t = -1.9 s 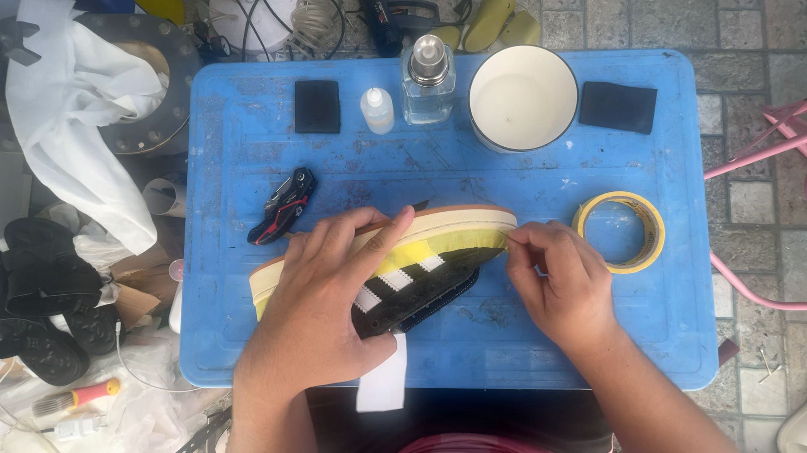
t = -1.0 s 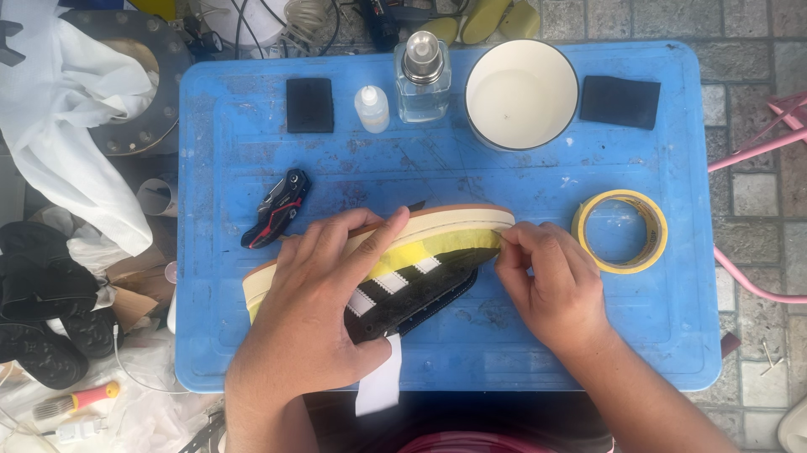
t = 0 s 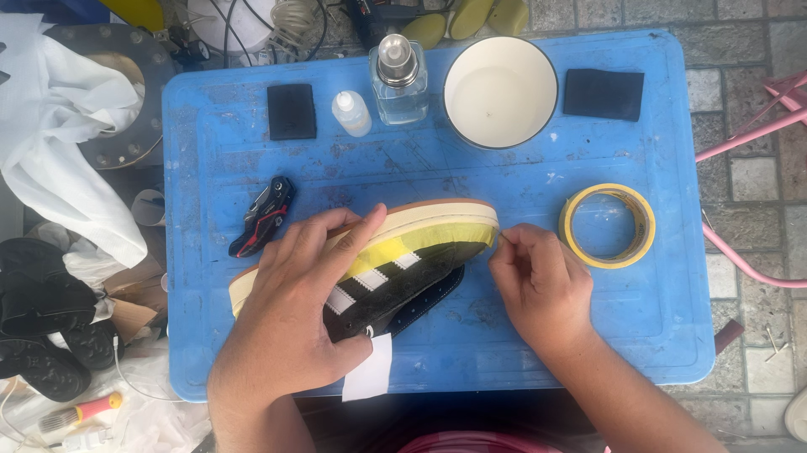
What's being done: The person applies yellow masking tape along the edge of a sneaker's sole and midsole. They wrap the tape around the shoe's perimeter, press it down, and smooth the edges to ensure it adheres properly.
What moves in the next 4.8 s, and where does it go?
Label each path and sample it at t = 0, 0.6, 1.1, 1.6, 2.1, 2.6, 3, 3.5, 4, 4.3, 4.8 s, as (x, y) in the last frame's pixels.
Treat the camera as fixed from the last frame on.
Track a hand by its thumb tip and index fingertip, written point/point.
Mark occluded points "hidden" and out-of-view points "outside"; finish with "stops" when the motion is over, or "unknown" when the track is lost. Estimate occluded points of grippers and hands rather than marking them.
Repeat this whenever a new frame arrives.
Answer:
black sneaker with white stripes and yellow tape: (367, 273) (378, 314) (485, 416) outside outside outside outside outside outside outside outside
left hand: (357, 340)/(380, 209) (358, 374)/(359, 250) (464, 445)/(417, 335) (518, 415)/(519, 349) (545, 419)/(546, 346) (543, 415)/(546, 347) (539, 410)/(543, 344) (534, 409)/(540, 344) (527, 409)/(538, 345) (517, 407)/(526, 343) (505, 403)/(516, 341)
right hand: (502, 242)/(515, 238) (521, 240)/(522, 234) (528, 301)/(529, 290) (553, 362)/(570, 359) (558, 403)/(566, 383) (562, 393)/(570, 371) (559, 381)/(576, 367) (558, 390)/(573, 372) (556, 385)/(573, 370) (550, 371)/(563, 366) (545, 371)/(563, 372)

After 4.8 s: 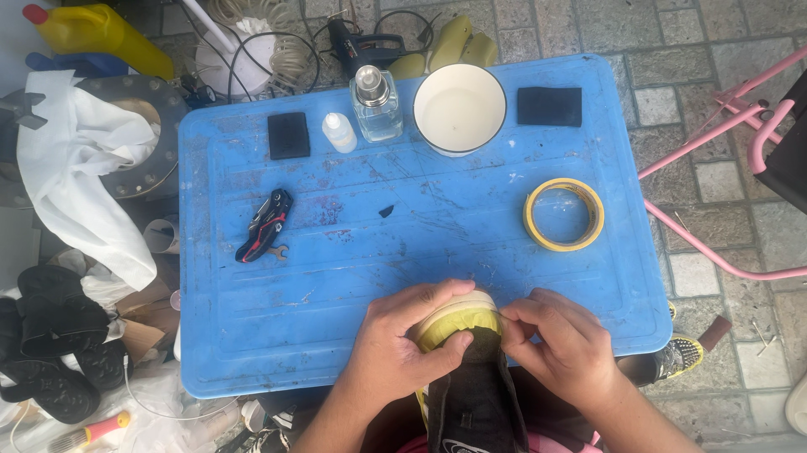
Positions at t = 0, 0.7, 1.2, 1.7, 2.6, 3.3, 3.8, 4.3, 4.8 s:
black sneaker with white stripes and yellow tape: (470, 388) (410, 313) (438, 249) (419, 247) (407, 246) (411, 245) (417, 243) stops
left hand: (466, 338)/(469, 282) (282, 309)/(265, 275) (359, 306)/(334, 257) (375, 300)/(348, 255) (371, 302)/(344, 250) (374, 298)/(347, 249) stops
right hand: (502, 317)/(514, 311) (546, 276)/(535, 273) (530, 151)/(526, 146) (408, 294)/(403, 283) (352, 309)/(331, 287) (363, 299)/(344, 274) (380, 282)/(368, 260) (357, 281)/(346, 262) (360, 281)/(347, 263)

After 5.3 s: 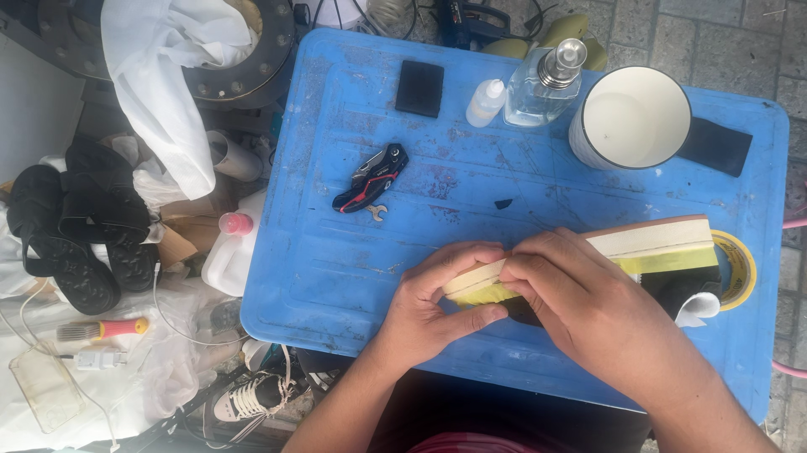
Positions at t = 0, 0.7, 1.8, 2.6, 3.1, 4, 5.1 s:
right hand: (513, 290)/(510, 267) (513, 295)/(508, 272) (519, 300)/(500, 274) (515, 302)/(498, 279) (517, 305)/(498, 281) (511, 308)/(511, 278) (554, 306)/(555, 272)

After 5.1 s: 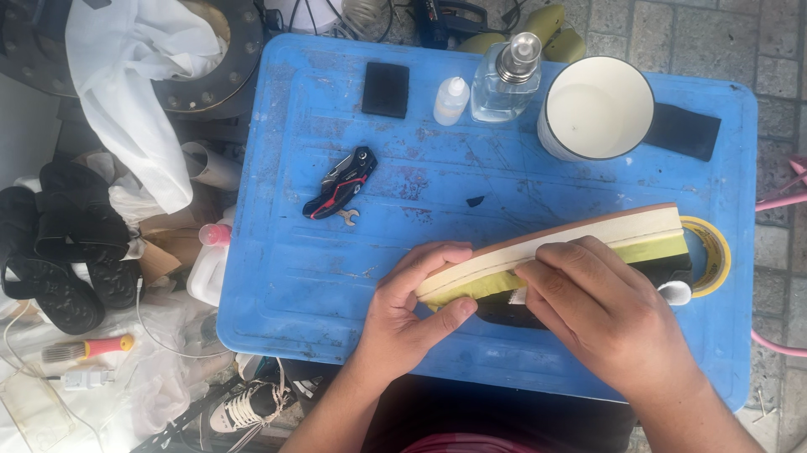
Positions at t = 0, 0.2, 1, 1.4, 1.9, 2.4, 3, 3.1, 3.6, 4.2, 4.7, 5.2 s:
black sneaker with white stripes and yellow tape: (556, 267) (559, 268) (569, 278) (570, 281) (567, 284) (567, 285) (565, 293) (563, 294) (575, 297) (565, 296) stops
left hand: (473, 305)/(468, 255) (474, 307)/(467, 257) (511, 310)/(511, 266) (511, 313)/(513, 268) (509, 319)/(510, 278) (510, 322)/(511, 282) (499, 330)/(501, 293) (500, 332)/(508, 294) (540, 336)/(556, 289) (550, 353)/(554, 288) (548, 352)/(554, 288) (555, 334)/(548, 287)
right hand: (527, 299)/(524, 265) (536, 296)/(534, 265) (568, 296)/(570, 278) (564, 304)/(566, 281) (557, 313)/(559, 286) (565, 312)/(567, 285) (623, 294)/(634, 286) (620, 298)/(635, 295) (583, 341)/(595, 328) (558, 348)/(565, 323) (569, 345)/(576, 318) (600, 334)/(612, 322)

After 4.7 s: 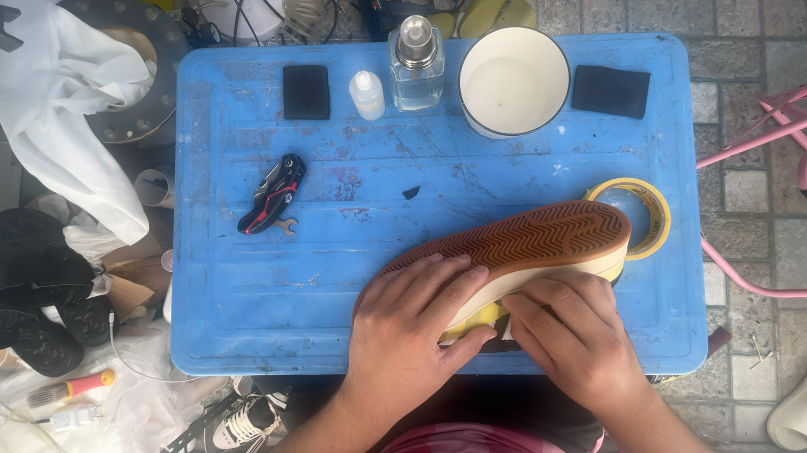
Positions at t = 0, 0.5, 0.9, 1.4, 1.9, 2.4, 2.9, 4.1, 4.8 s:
left hand: (487, 333)/(479, 269) (490, 315)/(474, 268) (498, 297)/(475, 270) (500, 284)/(478, 268) (477, 295)/(482, 236) (474, 291)/(479, 231) (476, 290)/(478, 232) (493, 280)/(479, 232) (502, 276)/(486, 230)
right hand: (512, 322)/(510, 295) (543, 307)/(546, 293) (536, 332)/(544, 327) (545, 323)/(555, 320) (536, 315)/(546, 303) (509, 303)/(513, 285) (512, 291)/(523, 284) (553, 303)/(565, 292) (573, 268)/(589, 263)

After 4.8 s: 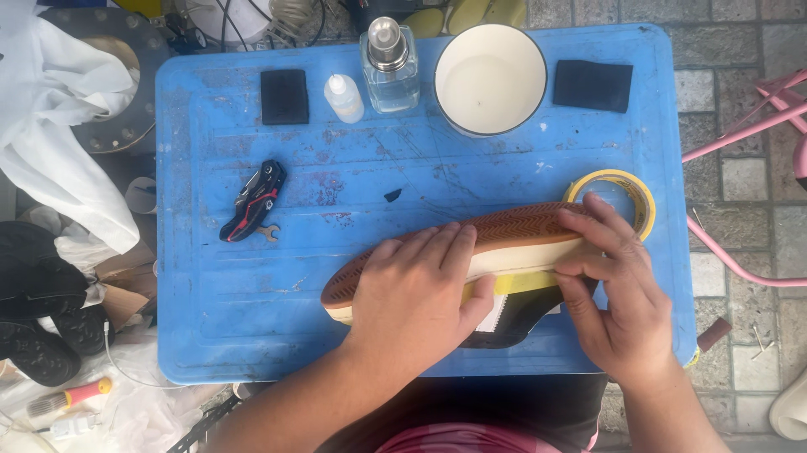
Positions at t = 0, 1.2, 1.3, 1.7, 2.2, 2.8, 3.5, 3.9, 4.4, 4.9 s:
black sneaker with white stripes and yellow tape: (469, 273) (463, 265) (463, 266) (465, 266) (455, 266) (414, 286) (409, 282) stops
left hand: (480, 278)/(463, 231) (479, 258)/(456, 230) (478, 257)/(457, 229) (476, 260)/(459, 229) (526, 343)/(504, 213) (470, 362)/(462, 281) (469, 356)/(456, 283) (469, 359)/(458, 282) (468, 357)/(474, 275) (468, 357)/(473, 275)
right hand: (552, 268)/(567, 263) (533, 285)/(527, 253) (538, 282)/(536, 253) (564, 275)/(567, 255) (583, 249)/(597, 244) (526, 283)/(531, 269) (499, 294)/(500, 272) (512, 297)/(513, 274) (518, 288)/(521, 267) (514, 289)/(516, 266)

